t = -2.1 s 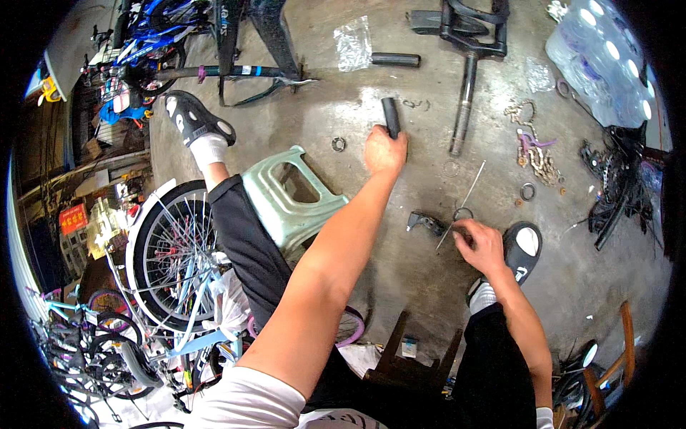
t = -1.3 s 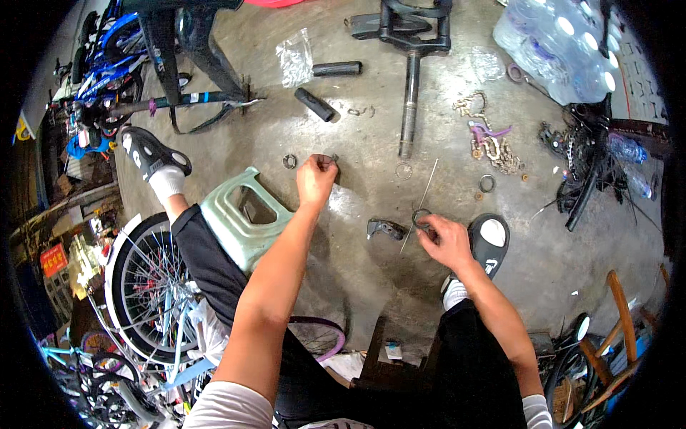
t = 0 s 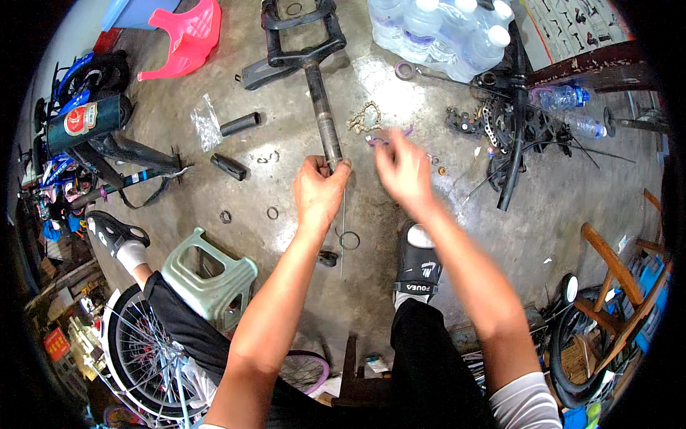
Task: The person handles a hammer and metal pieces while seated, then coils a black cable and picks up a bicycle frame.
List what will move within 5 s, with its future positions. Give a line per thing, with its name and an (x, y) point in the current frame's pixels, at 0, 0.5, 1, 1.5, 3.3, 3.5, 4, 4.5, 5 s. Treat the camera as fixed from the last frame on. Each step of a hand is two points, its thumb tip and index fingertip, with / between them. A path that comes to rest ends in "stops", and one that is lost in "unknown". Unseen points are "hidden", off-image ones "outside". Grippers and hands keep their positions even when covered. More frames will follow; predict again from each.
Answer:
black bicycle fork: (310, 58) (318, 63) (328, 66) stops
purple headset ring: (405, 70) (416, 107) (441, 144) (415, 141) hidden hidden hidden (411, 197) (380, 200)
round silver metal disc: hidden hidden hidden hidden (500, 325) (500, 322) (506, 264) (350, 197) (357, 194)
left hand: (346, 163)/(330, 171) (351, 168)/(331, 176) (356, 166)/(339, 165) (382, 196)/(380, 192) (358, 300)/(359, 297) (354, 296)/(356, 294) (382, 258)/(386, 251) (337, 202)/(344, 201) (348, 201)/(354, 202)
right hand: (380, 153)/(386, 141) (420, 110)/(417, 114) (453, 146)/(446, 153) (421, 142)/(417, 149) (517, 313)/(519, 303) (504, 333)/(506, 326) (521, 272)/(516, 269) (409, 207)/(416, 188) (382, 209)/(385, 187)

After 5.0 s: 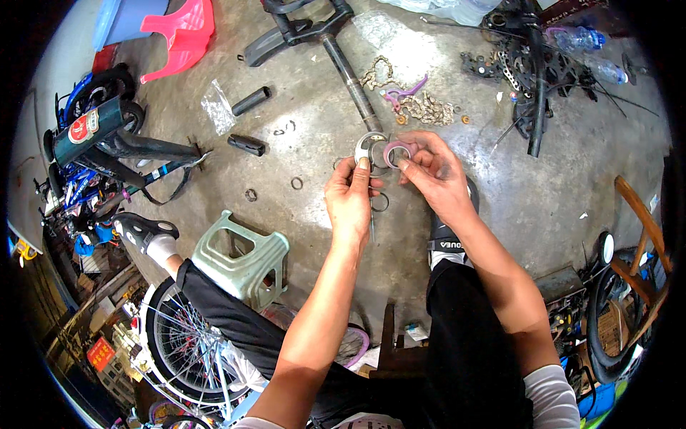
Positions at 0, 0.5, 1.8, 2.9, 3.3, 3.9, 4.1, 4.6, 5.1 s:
purple headset ring: (398, 154) (416, 96) (404, 97) (404, 97) (404, 97) (404, 97) hidden hidden hidden
round silver metal disc: (373, 152) (373, 175) (540, 284) (539, 283) (539, 283) (539, 283) (539, 283) hidden hidden
black bicycle cable: (557, 64) (557, 64) (557, 64) (557, 64) (550, 83) (510, 196) (495, 180) (350, 226) (284, 300)
left hand: (365, 161)/(372, 161) (361, 179)/(367, 183) (381, 194)/(386, 193) (391, 200)/(393, 197) (398, 215)/(396, 208) (476, 210)/(478, 146) (437, 222)/(432, 199) (264, 391)/(283, 364) outside/(264, 416)
right hand: (401, 164)/(401, 140) (420, 99)/(421, 83) (537, 295)/(544, 292) (569, 101)/(582, 82) (582, 109)/(579, 96) (566, 211)/(558, 191) (582, 214)/(577, 193) outside outside

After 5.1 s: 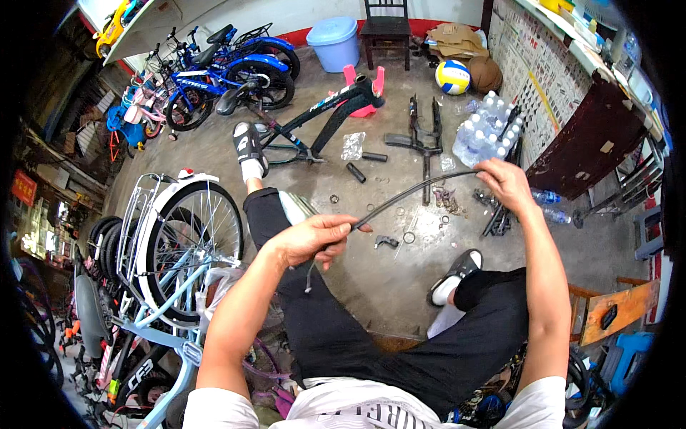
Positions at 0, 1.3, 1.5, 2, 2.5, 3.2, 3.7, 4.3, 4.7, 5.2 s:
black bicycle cable: (407, 192) (403, 203) (395, 210) (386, 247) (402, 258) (397, 184) (413, 190) (416, 147) (401, 129) (396, 110)
left hand: (349, 222)/(366, 229) (399, 220)/(396, 212) (386, 222)/(378, 218) (365, 219)/(367, 242) (369, 219)/(374, 245) (362, 156)/(377, 171) (386, 162)/(395, 178) (394, 137)/(389, 142) (375, 110)/(369, 110) (356, 86)/(361, 100)
right hand: (478, 176)/(482, 169) (419, 215)/(432, 199) (424, 209)/(433, 197) (438, 174)/(431, 140) (425, 182)/(415, 157) (424, 195)/(416, 190) (418, 187)/(424, 175) (453, 128)/(433, 133) (444, 136)/(446, 129) (442, 140)/(438, 152)

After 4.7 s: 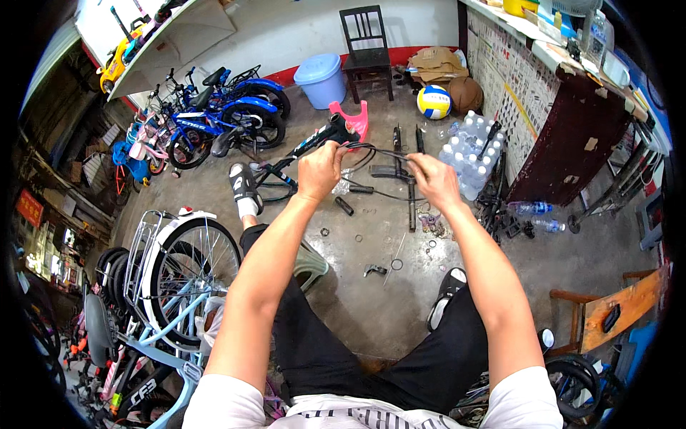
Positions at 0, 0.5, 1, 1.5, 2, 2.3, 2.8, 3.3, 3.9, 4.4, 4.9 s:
black bicycle cable: (367, 163) (361, 146) (336, 154) (378, 176) (375, 175) (375, 177) (415, 203) (402, 186) (374, 201) (392, 206) (403, 205)
left hand: (340, 149)/(335, 149) (316, 130)/(324, 142) (297, 150)/(307, 161) (334, 178)/(350, 186) (332, 179)/(346, 187) (333, 179)/(347, 188) (382, 207)/(389, 221) (368, 196)/(384, 203) (331, 193)/(347, 206) (354, 208)/(371, 216) (319, 194)/(328, 200)
right hand: (408, 166)/(410, 158) (411, 168)/(410, 180) (453, 148)/(452, 149) (460, 152)/(453, 149) (464, 153)/(454, 150) (470, 149)/(461, 146) (488, 150)/(482, 147) (445, 176)/(438, 177) (408, 186)/(440, 155) (411, 188)/(402, 188) (418, 187)/(412, 185)

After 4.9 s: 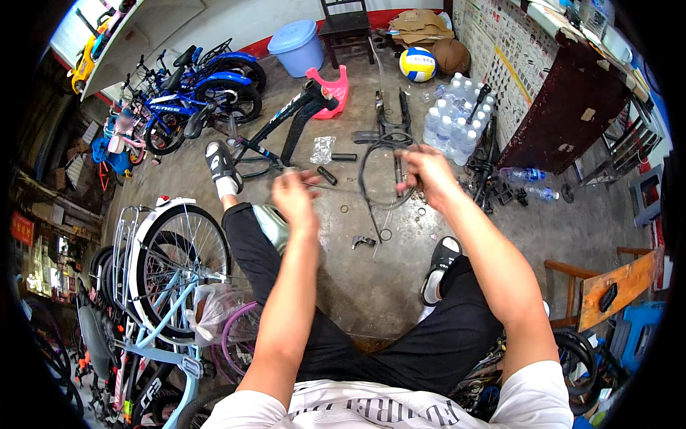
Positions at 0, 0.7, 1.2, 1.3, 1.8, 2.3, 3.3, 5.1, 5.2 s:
black bicycle cable: (387, 175) (391, 186) (392, 211) (390, 217) (390, 209) (386, 222) (378, 225) (365, 222) (374, 217)
left hand: (294, 168)/(304, 174) (335, 197)/(340, 190) (339, 208)/(352, 205) (336, 208)/(350, 208) (364, 178)/(376, 182) (364, 157)/(361, 156) (348, 134)/(349, 146) (357, 186)/(355, 182) (361, 178)/(365, 181)
right hand: (402, 155)/(396, 153) (419, 130)/(407, 155) (403, 156)/(398, 181) (402, 165)/(393, 193) (399, 160)/(398, 187) (385, 167)/(387, 197) (366, 191)/(379, 202) (366, 199)/(364, 197) (374, 183)/(371, 175)

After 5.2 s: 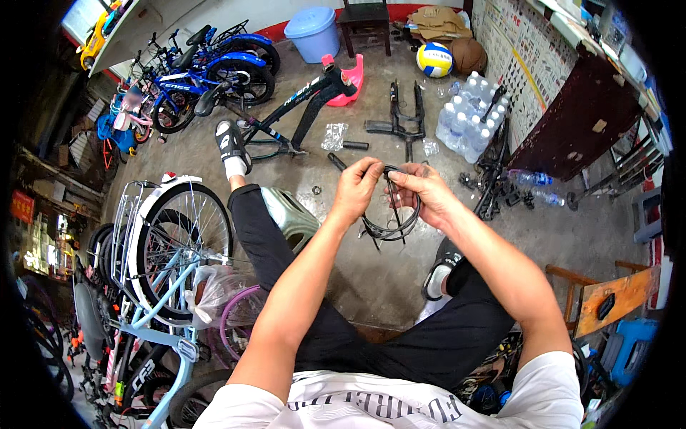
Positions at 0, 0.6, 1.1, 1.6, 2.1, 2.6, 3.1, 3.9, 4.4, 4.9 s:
black bicycle cable: (390, 205) (415, 182) (389, 194) (368, 184) (380, 199) (372, 186) (365, 169) (396, 183) (404, 174) (407, 215)
left hand: (381, 165)/(383, 169) (409, 153)/(407, 142) (392, 165)/(387, 162) (349, 161)/(343, 160) (365, 180)/(365, 180) (348, 158)/(355, 155) (353, 142)/(352, 139) (378, 160)/(377, 153) (388, 229)/(381, 212) (378, 269)/(379, 268)
right hand: (394, 170)/(390, 163) (431, 138)/(423, 125) (407, 168)/(412, 154) (407, 142)/(402, 160) (386, 177)/(395, 132) (401, 168)/(382, 177) (398, 144)/(384, 150) (405, 141)/(405, 156) (411, 157)/(414, 160) (421, 210)/(419, 206)

